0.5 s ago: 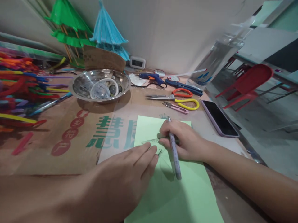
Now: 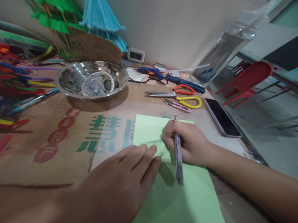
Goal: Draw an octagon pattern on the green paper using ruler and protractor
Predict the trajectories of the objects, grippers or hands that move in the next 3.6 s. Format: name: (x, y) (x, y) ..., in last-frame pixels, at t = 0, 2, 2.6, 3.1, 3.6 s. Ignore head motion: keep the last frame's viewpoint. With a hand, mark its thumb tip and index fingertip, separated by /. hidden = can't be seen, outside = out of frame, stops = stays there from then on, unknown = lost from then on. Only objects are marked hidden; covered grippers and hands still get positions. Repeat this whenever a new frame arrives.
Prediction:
light green paper sheet: (172, 180) hidden hidden (167, 159) (163, 160)
lavender pen: (178, 154) hidden hidden (182, 131) (175, 132)
clear plastic triangle ruler: (158, 148) hidden hidden (114, 119) (116, 119)
left hand: (153, 176)/(158, 159) (218, 217)/(208, 183) (188, 179)/(172, 180) (114, 125)/(110, 115) (117, 126)/(116, 115)

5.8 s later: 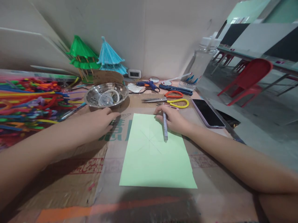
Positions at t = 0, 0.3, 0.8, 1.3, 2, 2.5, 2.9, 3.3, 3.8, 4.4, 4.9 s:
lavender pen: (165, 125) (165, 125) (166, 125) (170, 135) (164, 134) (165, 136) (166, 135) (166, 137) stops
clear plastic triangle ruler: (121, 119) (131, 123) (154, 134) (150, 138) (150, 134) stops
right hand: (157, 117)/(156, 116) (157, 117)/(157, 117) (157, 116)/(157, 115) (153, 135)/(158, 127) (153, 127)/(155, 126) (153, 127)/(156, 127) (154, 126)/(156, 127) (155, 127)/(157, 130) stops

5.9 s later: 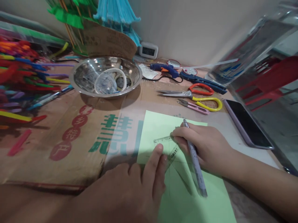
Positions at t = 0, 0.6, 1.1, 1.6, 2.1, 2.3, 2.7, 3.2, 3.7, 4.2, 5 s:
lavender pen: (195, 160) (195, 160) (195, 160) (194, 159) (228, 177) (255, 148) (209, 127) (207, 130) (213, 130) (217, 121) (213, 111)
clear plastic triangle ruler: (168, 145) (168, 145) (168, 145) (168, 144) (169, 144) (170, 145) (169, 152) (169, 153) (169, 150) (169, 147) (167, 145)
left hand: (144, 175)/(163, 157) (146, 175)/(163, 158) (148, 174)/(162, 158) (147, 176)/(162, 158) (148, 176)/(161, 159) (149, 177)/(162, 158) (149, 178)/(163, 158) (151, 177)/(164, 157) (148, 177)/(164, 157) (147, 177)/(162, 158) (145, 179)/(162, 160)
right hand: (179, 140)/(177, 144) (179, 139)/(177, 145) (179, 139)/(177, 144) (180, 140)/(178, 144) (186, 147)/(173, 137) (179, 134)/(167, 138) (153, 134)/(167, 136) (151, 136)/(166, 138) (159, 132)/(171, 136) (169, 127)/(180, 132) (168, 119)/(180, 124)

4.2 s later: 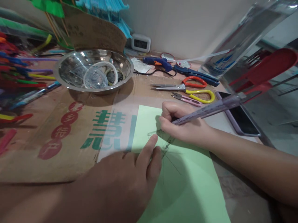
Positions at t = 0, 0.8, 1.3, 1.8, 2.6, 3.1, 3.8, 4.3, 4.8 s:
light green paper sheet: (172, 166) (172, 166) (172, 166) (172, 166) (172, 166) (177, 163) (177, 159) (173, 162) (173, 162)
lavender pen: (207, 111) (204, 101) (172, 120) (163, 126) (161, 132) (165, 120) (186, 121) (190, 129) (198, 151)
clear plastic triangle ruler: (163, 139) (162, 138) (163, 146) (165, 145) (161, 145) (165, 144) (164, 138) (163, 142) (165, 138)
left hand: (142, 169)/(157, 150) (140, 172)/(157, 152) (145, 176)/(156, 162) (139, 175)/(158, 162) (136, 176)/(157, 160) (140, 178)/(158, 161) (147, 161)/(151, 153) (141, 160)/(154, 155) (154, 158)/(158, 149)
right hand: (162, 120)/(172, 124) (161, 112)/(173, 116) (158, 113)/(162, 104) (152, 119)/(152, 112) (148, 122)/(141, 114) (152, 116)/(154, 105) (184, 113)/(181, 110) (170, 107)/(184, 106) (174, 144)/(185, 136)

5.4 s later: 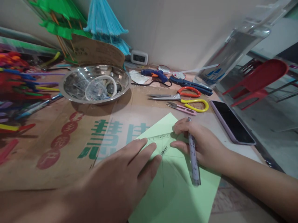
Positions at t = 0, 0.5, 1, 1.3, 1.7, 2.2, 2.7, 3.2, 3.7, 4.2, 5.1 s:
lavender pen: (193, 154) (194, 155) (194, 155) (194, 154) (194, 154) (193, 154) (193, 154) (193, 153) (193, 153) (193, 153) (186, 119)
left hand: (151, 178)/(157, 158) (150, 175)/(157, 158) (138, 176)/(156, 157) (137, 175)/(157, 156) (140, 177)/(155, 158) (140, 174)/(156, 155) (136, 174)/(157, 155) (137, 174)/(156, 155) (135, 174)/(156, 155) (134, 174)/(157, 156) (140, 177)/(156, 154)
right hand: (171, 143)/(176, 137) (171, 144)/(175, 138) (171, 144)/(175, 138) (171, 144)/(175, 139) (171, 142)/(173, 137) (170, 141)/(173, 136) (170, 142)/(173, 136) (170, 142)/(173, 136) (170, 141)/(172, 137) (169, 141)/(172, 136) (145, 127)/(161, 130)

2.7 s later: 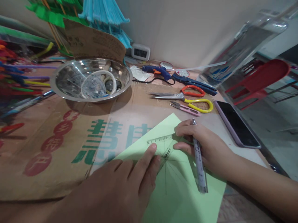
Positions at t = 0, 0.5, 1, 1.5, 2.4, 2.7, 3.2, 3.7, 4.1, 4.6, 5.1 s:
light green paper sheet: (171, 175) (171, 175) (171, 175) (171, 175) (171, 175) (171, 175) (171, 175) (171, 175) (171, 175) (171, 175) (172, 182)
lavender pen: (198, 159) (198, 158) (199, 158) (199, 158) (193, 121) (192, 123) (199, 127) (208, 125) (210, 126) (212, 123) (186, 134)
clear plastic triangle ruler: (163, 144) (163, 144) (162, 145) (162, 144) (163, 148) (163, 148) (163, 147) (162, 146) (162, 146) (165, 155) (165, 156)
left hand: (137, 179)/(159, 158) (137, 178)/(158, 158) (135, 179)/(158, 158) (134, 179)/(159, 159) (140, 182)/(157, 157) (136, 183)/(160, 159) (137, 183)/(160, 158) (137, 180)/(158, 158) (135, 182)/(156, 159) (140, 184)/(159, 165) (136, 183)/(154, 167)
right hand: (173, 144)/(176, 138) (173, 145)/(176, 138) (172, 144)/(175, 139) (172, 144)/(175, 138) (147, 129)/(164, 132) (147, 130)/(163, 133) (153, 129)/(166, 135) (163, 126)/(176, 133) (165, 126)/(177, 133) (165, 108)/(162, 111) (169, 131)/(174, 123)

